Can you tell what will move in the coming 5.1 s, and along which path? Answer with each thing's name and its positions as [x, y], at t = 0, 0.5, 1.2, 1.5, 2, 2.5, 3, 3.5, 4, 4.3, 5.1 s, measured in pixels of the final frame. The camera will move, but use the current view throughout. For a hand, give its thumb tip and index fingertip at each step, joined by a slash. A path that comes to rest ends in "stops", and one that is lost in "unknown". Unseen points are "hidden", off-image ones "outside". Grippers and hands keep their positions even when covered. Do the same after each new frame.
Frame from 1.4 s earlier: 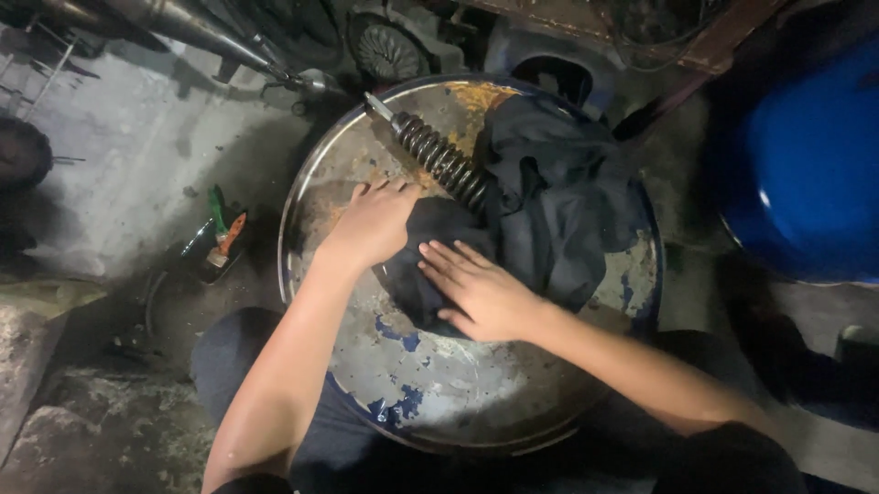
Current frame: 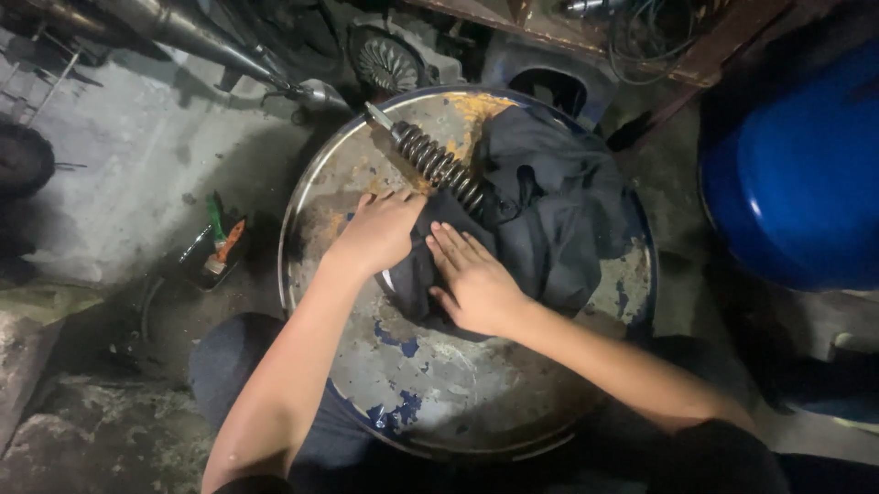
left hand: [397, 224]/[424, 202] [391, 225]/[423, 200] [390, 220]/[414, 207] [394, 225]/[417, 202] [401, 229]/[417, 208] [407, 225]/[418, 189] [411, 232]/[407, 180] [399, 229]/[401, 179] [407, 238]/[405, 195] [406, 235]/[408, 197] [445, 211]/[417, 205]
right hand: [432, 294]/[430, 240] [432, 336]/[436, 271] [424, 347]/[416, 284] [446, 335]/[460, 268] [449, 305]/[460, 248] [440, 281]/[436, 228] [418, 296]/[415, 246] [423, 278]/[420, 231] [439, 339]/[456, 270] [426, 357]/[415, 297] [429, 346]/[406, 300]

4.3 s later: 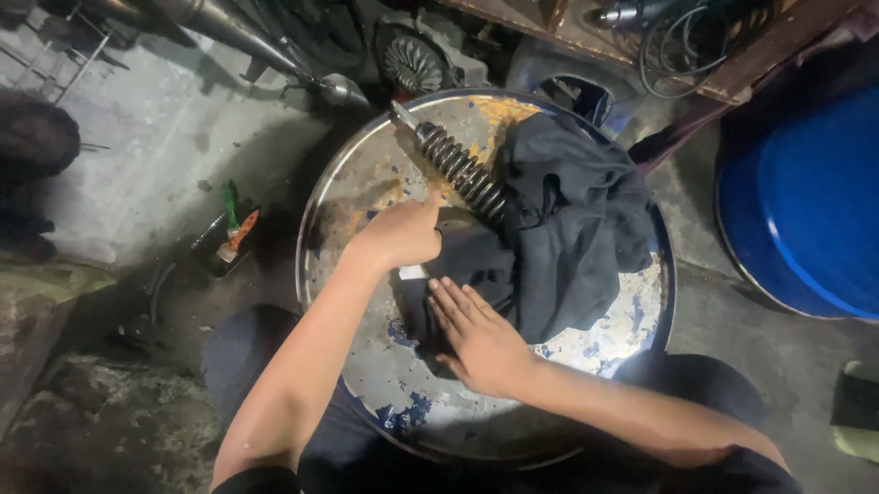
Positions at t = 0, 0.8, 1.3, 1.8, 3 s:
left hand: [429, 237]/[431, 198] [473, 216]/[441, 207] [477, 214]/[441, 205] [475, 208]/[442, 197] [474, 213]/[454, 181]
right hand: [440, 361]/[432, 299] [442, 349]/[423, 302] [461, 326]/[480, 259] [464, 324]/[482, 254] [467, 318]/[485, 252]

